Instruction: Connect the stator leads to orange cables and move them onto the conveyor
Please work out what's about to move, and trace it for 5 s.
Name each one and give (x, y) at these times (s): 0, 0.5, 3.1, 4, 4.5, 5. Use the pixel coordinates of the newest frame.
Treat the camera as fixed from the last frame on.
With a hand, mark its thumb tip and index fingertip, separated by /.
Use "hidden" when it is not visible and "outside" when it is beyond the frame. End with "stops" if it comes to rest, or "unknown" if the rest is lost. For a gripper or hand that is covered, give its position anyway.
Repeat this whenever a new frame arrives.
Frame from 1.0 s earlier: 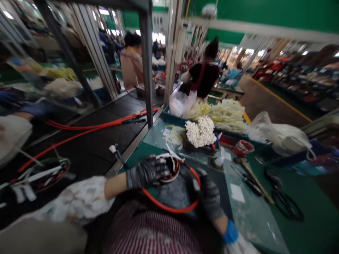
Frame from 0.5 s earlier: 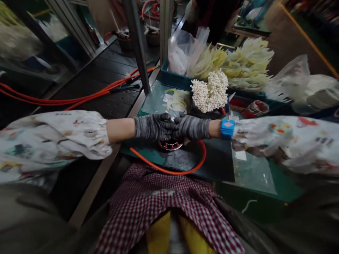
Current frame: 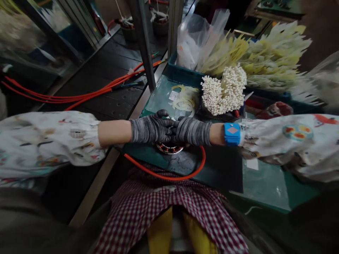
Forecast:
stator with white leads and orange cable: (169, 140) (170, 141) (173, 140) (169, 140) (171, 154) (170, 156)
left hand: (167, 135)/(172, 141) (157, 144)/(165, 143) (169, 126)/(170, 122) (150, 136)/(154, 129) (166, 164)/(173, 140) (164, 159)/(171, 139)
right hand: (177, 142)/(172, 140) (186, 145)/(179, 142) (208, 129)/(196, 135) (164, 147)/(163, 142) (168, 164)/(163, 160) (177, 168)/(170, 165)

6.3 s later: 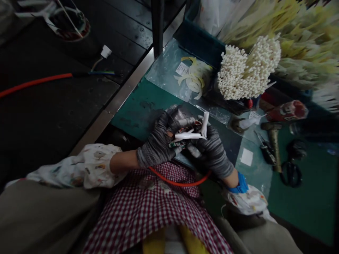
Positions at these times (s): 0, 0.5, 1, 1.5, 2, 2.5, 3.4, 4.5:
stator with white leads and orange cable: (185, 134) (185, 126) (178, 115) (175, 114) (176, 114) (177, 115) (175, 117) (174, 114)
white zip tie: hidden hidden hidden hidden (210, 140) (184, 138) (182, 128) hidden
left hand: (183, 141)/(189, 120) (184, 135)/(193, 107) (175, 124)/(176, 124) (163, 125)/(177, 124) (170, 134)/(176, 124) (176, 131)/(175, 125) (176, 129)/(177, 125) (164, 120)/(171, 122)
right hand: (187, 145)/(183, 138) (182, 135)/(179, 124) (196, 111)/(193, 105) (243, 101)/(246, 98) (258, 126)/(268, 129) (189, 149)/(188, 150) (185, 119)/(184, 117) unknown

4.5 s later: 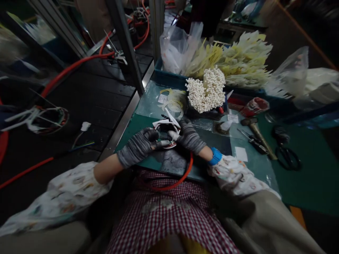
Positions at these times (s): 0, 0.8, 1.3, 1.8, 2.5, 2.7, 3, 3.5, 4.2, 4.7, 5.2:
white zip tie: hidden hidden hidden hidden (174, 152) (174, 152) (172, 150) (175, 149) hidden hidden (169, 146)
left hand: (159, 142)/(165, 142) (166, 148)/(164, 145) (169, 150)/(164, 143) (169, 151)/(166, 144) (170, 151)/(169, 145) (169, 150)/(170, 145) (170, 151)/(170, 146) (171, 150)/(170, 147) (171, 149)/(171, 146) (156, 155)/(150, 137) (173, 127)/(169, 119)

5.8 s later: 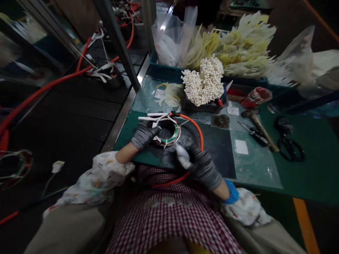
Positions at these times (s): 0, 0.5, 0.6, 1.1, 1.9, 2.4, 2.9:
stator with white leads and orange cable: (166, 133) (166, 150) (166, 150) (180, 147) (186, 136) (180, 135) (186, 136)
small white glue bottle: (182, 152) (182, 162) (182, 161) (199, 155) (206, 143) (227, 111) (225, 118)
white zip tie: (183, 123) (190, 160) (185, 156) (195, 146) (199, 147) (202, 148) hidden
white zip tie: (165, 145) (172, 173) (172, 173) (183, 169) (196, 158) (178, 161) (169, 159)
left hand: (164, 127)/(163, 117) (161, 155)/(169, 138) (160, 157)/(169, 138) (184, 141)/(190, 128) (202, 123)/(193, 123) (178, 137)/(181, 123) (187, 147)/(184, 117)
right hand: (182, 155)/(181, 150) (176, 166)/(172, 157) (174, 163)/(171, 159) (190, 155)/(190, 152) (200, 144)/(199, 139) (226, 113)/(229, 107) (193, 146)/(194, 147)

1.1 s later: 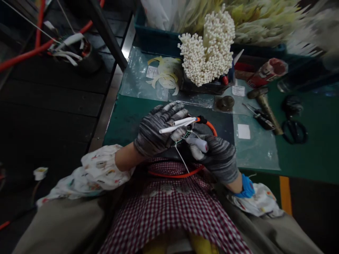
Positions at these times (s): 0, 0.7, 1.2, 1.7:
stator with white leads and orange cable: (177, 135) (184, 122) (177, 123) (184, 122)
small white glue bottle: (199, 144) (207, 130) (231, 92) (229, 100)
white zip tie: (195, 134) (199, 135) (202, 135) hidden
white zip tie: (182, 159) (195, 146) (176, 151) (167, 148)
left hand: (183, 129)/(188, 114) (203, 107)/(192, 107) (175, 125)/(178, 108) (186, 135)/(181, 101)
right hand: (189, 145)/(189, 140) (200, 131)/(199, 126) (230, 94)/(234, 86) (192, 133)/(193, 134)

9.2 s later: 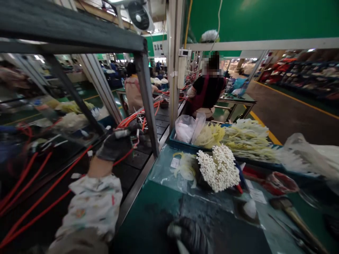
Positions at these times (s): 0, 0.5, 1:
stator with white leads and orange cable: (126, 135) (117, 148) (117, 148)
small green circuit board with thin orange wire: hidden (179, 215) (182, 250)
left hand: (134, 136)/(142, 137) (173, 212)/(171, 208) (178, 246)/(180, 230)
right hand: (175, 243)/(171, 228) outside outside

